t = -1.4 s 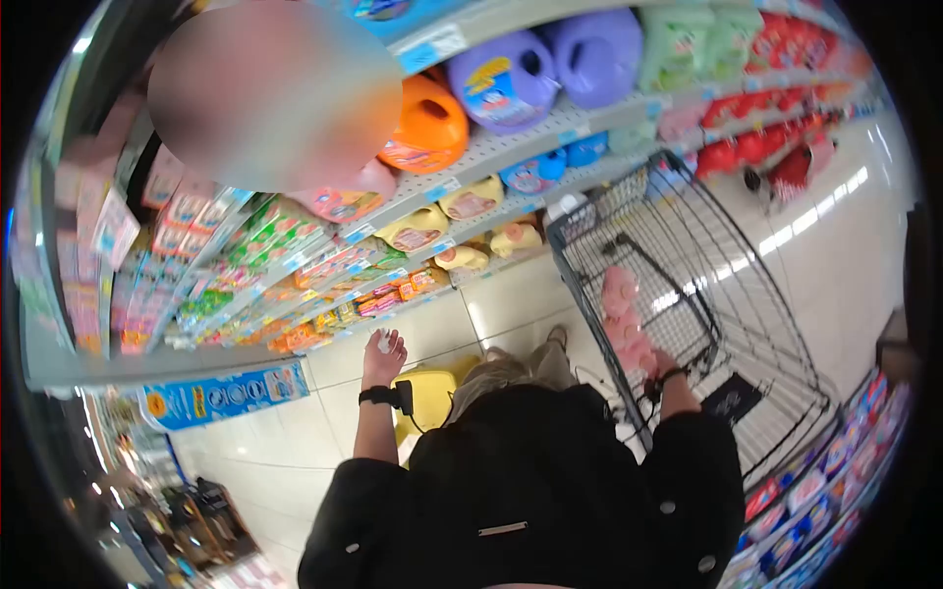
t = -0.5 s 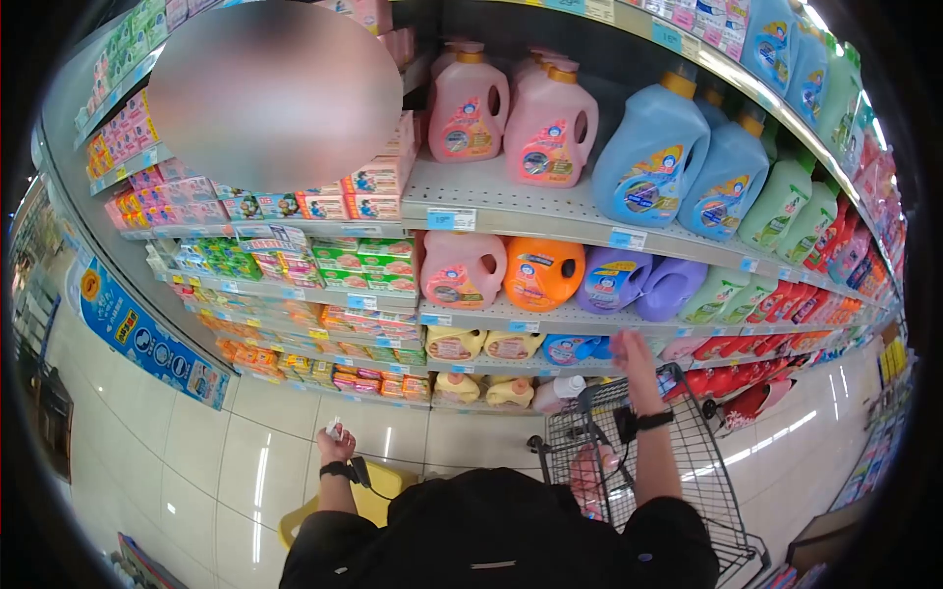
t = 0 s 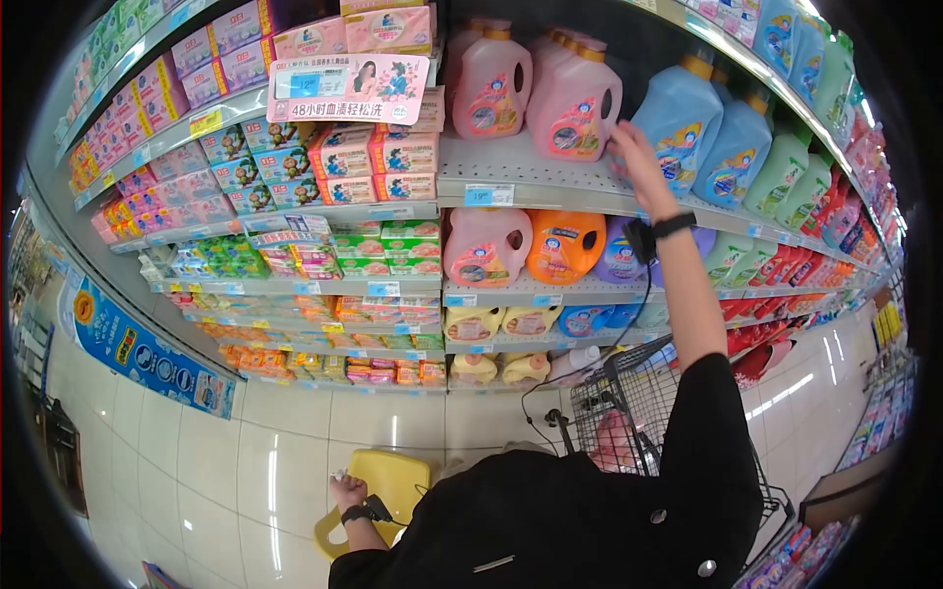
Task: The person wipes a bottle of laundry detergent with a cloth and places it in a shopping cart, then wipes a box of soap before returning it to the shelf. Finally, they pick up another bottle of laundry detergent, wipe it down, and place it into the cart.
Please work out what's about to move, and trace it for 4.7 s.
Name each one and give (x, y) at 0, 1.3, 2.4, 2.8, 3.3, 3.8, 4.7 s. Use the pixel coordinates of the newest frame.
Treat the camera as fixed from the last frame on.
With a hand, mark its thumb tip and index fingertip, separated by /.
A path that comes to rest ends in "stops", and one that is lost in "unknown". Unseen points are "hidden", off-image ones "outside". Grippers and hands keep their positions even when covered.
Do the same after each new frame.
pink pump bottle of laundry detergent: (575, 106) (502, 367) (492, 381) (494, 392) (520, 417) (465, 444) (609, 504)
left hand: (330, 476)/(342, 478) (454, 348)/(462, 337) (426, 392)/(438, 374) (441, 380)/(466, 358) (482, 383)/(491, 371) (424, 447)/(444, 421) (603, 522)/(620, 503)
right hand: (616, 128)/(618, 127) (553, 365)/(547, 362) (559, 374)/(542, 377) (542, 395)/(532, 404) (549, 424)/(541, 421) (499, 490)/(488, 495) (704, 543)/(686, 565)

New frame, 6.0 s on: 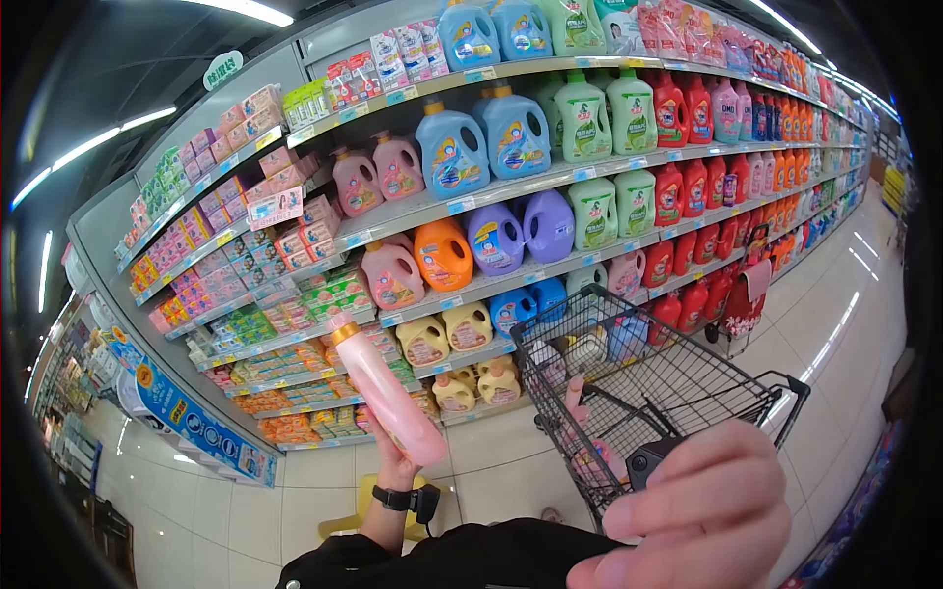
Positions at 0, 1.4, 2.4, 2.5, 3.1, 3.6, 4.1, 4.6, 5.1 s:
pink pump bottle of laundry detergent: (389, 398) (415, 425) (479, 455) (479, 453) (484, 469) (464, 467) (455, 466) (467, 485) (425, 527)
left hand: (365, 411)/(403, 399) (377, 437)/(418, 421) (473, 485)/(446, 444) (472, 496)/(450, 449) (472, 503)/(459, 452) (452, 495)/(452, 452) (466, 459)/(494, 459) (417, 464)/(448, 458) (383, 489)/(424, 484)
right hand: (578, 568)/(591, 587) (441, 455)/(455, 437) (504, 464)/(484, 485) (499, 469)/(486, 493) (495, 497)/(481, 514) (471, 490)/(465, 506) (445, 499)/(469, 508) (536, 474)/(510, 494) (471, 492)/(469, 515)

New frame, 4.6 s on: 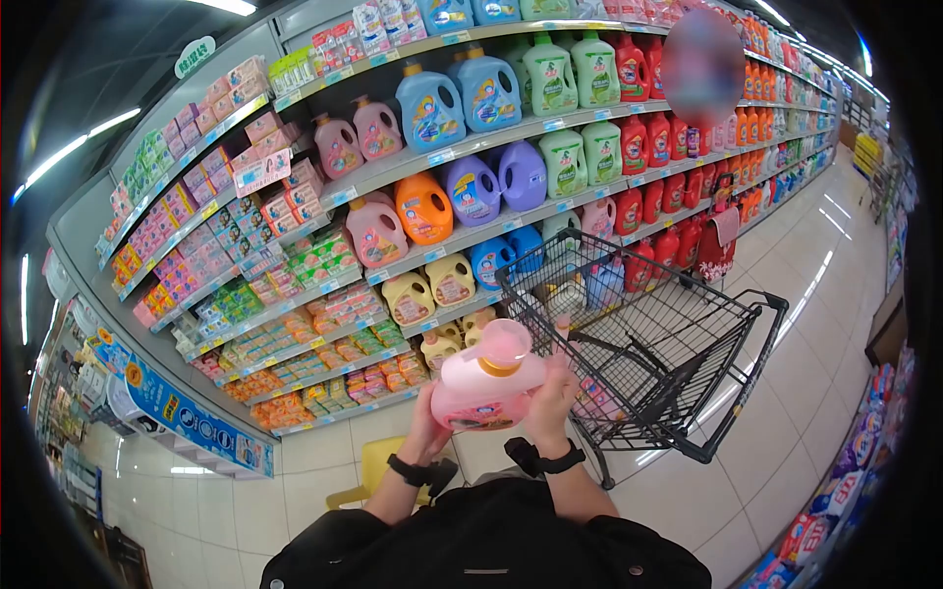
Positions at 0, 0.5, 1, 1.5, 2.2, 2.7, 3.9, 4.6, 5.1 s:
pink pump bottle of laundry detergent: (488, 387) (453, 437) (466, 426) (436, 416) (448, 425) (452, 421) hidden hidden (457, 467)
small white wiping cloth: hidden hidden hidden hidden hidden hidden (368, 446) (364, 463) (421, 454)
left hand: (433, 380)/(461, 373) (407, 401)/(444, 395) (429, 425)/(459, 426) (416, 421)/(453, 419) (401, 411)/(408, 413) (416, 423)/(415, 409) (373, 439)/(378, 434) (370, 464)/(374, 456) (418, 455)/(426, 440)
right hand: (556, 355)/(533, 382) (495, 386)/(495, 415) (520, 377)/(511, 409) (469, 391)/(468, 390) unknown

